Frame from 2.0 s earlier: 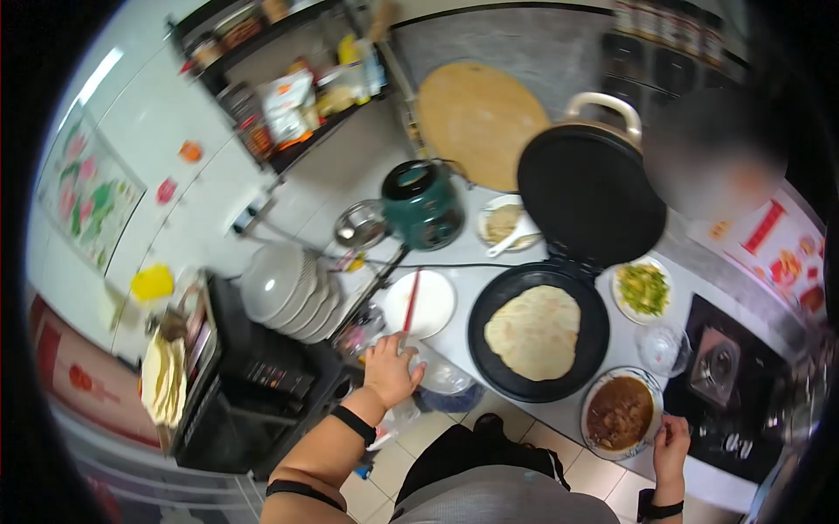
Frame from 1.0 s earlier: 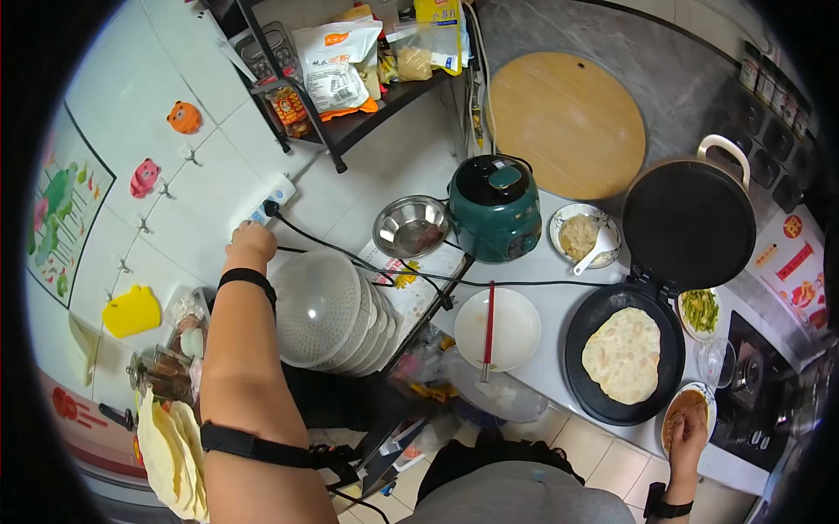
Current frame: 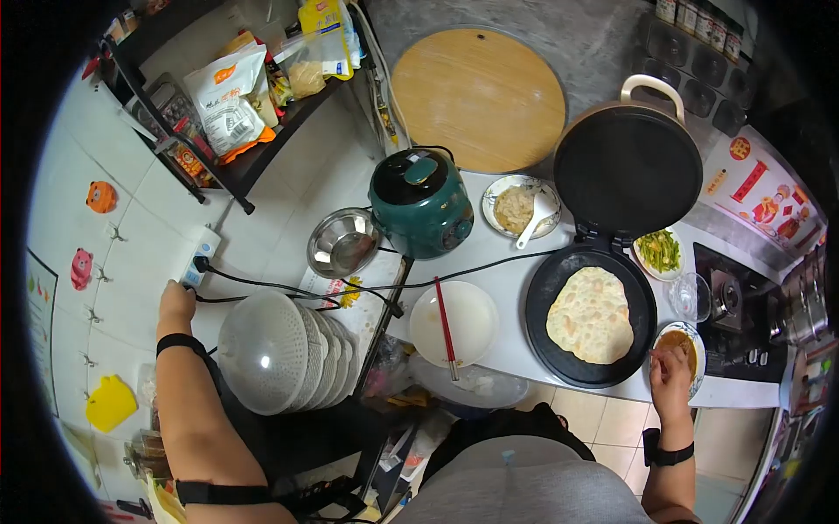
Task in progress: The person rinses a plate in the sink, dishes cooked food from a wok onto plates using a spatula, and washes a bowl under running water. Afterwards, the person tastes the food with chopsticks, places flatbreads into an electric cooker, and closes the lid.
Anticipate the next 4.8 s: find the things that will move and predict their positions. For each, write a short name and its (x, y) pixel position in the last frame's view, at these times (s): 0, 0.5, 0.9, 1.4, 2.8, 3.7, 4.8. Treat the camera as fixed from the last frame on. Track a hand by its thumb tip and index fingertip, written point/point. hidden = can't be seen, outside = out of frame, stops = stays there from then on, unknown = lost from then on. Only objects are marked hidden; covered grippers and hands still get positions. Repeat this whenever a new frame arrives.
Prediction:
stack of pale flatbreads: (165, 504) (165, 504) (165, 504) (165, 504) (165, 504) (198, 523) (195, 523)
left hand: (188, 290)/(177, 288) (176, 298)/(179, 294) (212, 284)/(211, 277) (220, 276)/(214, 266) outside outside outside
right hand: (659, 361)/(656, 355) (655, 358)/(651, 350) (656, 355)/(653, 350) (666, 368)/(666, 360) (528, 515)/(498, 503) outside/(199, 511) outside

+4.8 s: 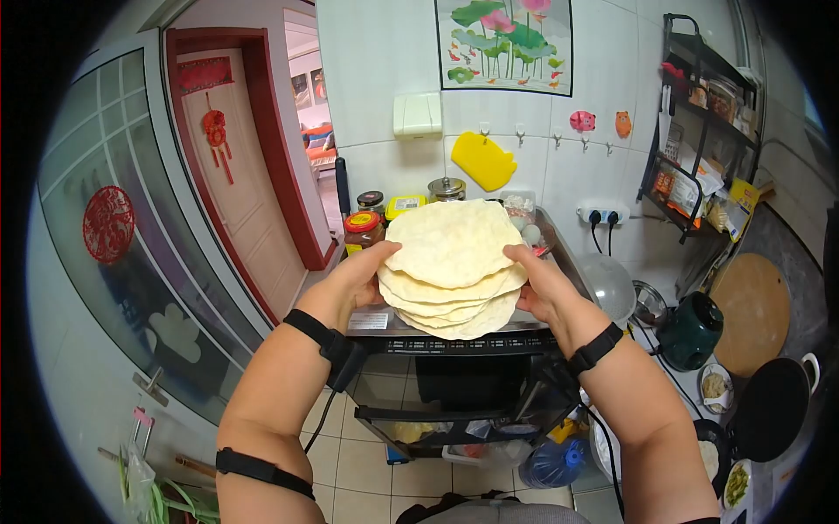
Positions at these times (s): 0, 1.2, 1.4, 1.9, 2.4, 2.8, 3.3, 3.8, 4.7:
stack of pale flatbreads: (452, 266) (467, 222) (489, 231) (706, 357) (723, 462) (724, 461) (734, 454) (735, 453) (750, 449)
left hand: (397, 247)/(407, 255) (401, 201)/(405, 207) (424, 208)/(433, 215) (669, 351)/(657, 335) (707, 451)/(702, 444) (704, 448)/(697, 441) (712, 456)/(718, 428) (718, 466)/(730, 450) (730, 462)/(740, 444)
right hand: (506, 250)/(500, 255) (528, 216)/(515, 213) (555, 233)/(540, 228) (726, 398)/(711, 368) (726, 482)/(721, 478) (723, 485)/(732, 481) (724, 478)/(739, 468) unknown

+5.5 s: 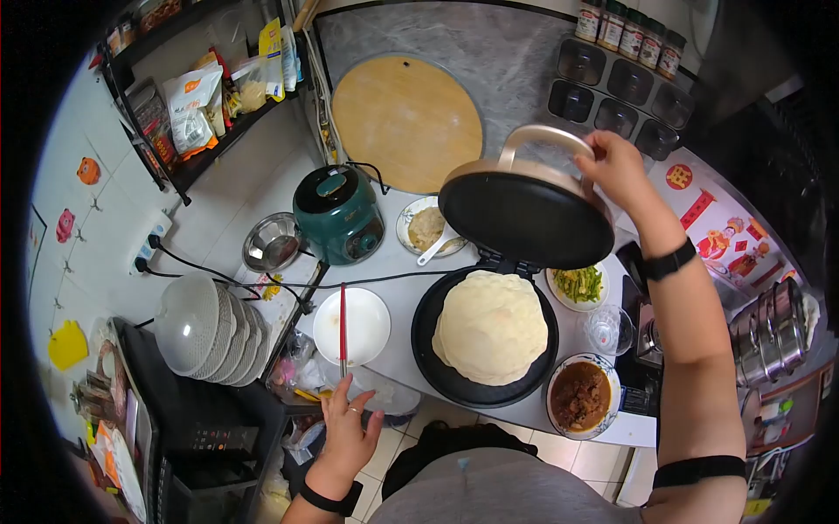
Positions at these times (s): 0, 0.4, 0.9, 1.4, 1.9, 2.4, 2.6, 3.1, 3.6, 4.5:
bronze electric cooker lid with black inside: (526, 214) (498, 275) (496, 311) (492, 321) stops
left hand: (380, 416)/(372, 396) (409, 415)/(404, 396) (413, 415)/(407, 396) (418, 415)/(411, 394) (430, 417)/(429, 385) (457, 431)/(477, 406) (458, 429)/(477, 408) (469, 429)/(486, 411) (492, 433)/(504, 411) (484, 439)/(496, 411)
right hand: (578, 158)/(584, 152) (559, 294)/(562, 279) (524, 388)/(522, 371) (506, 417)/(504, 398) (513, 421)/(511, 395) (579, 413)/(588, 392) (599, 422)/(611, 404) (620, 455)/(629, 447) (622, 472)/(627, 465) (614, 475)/(619, 468)

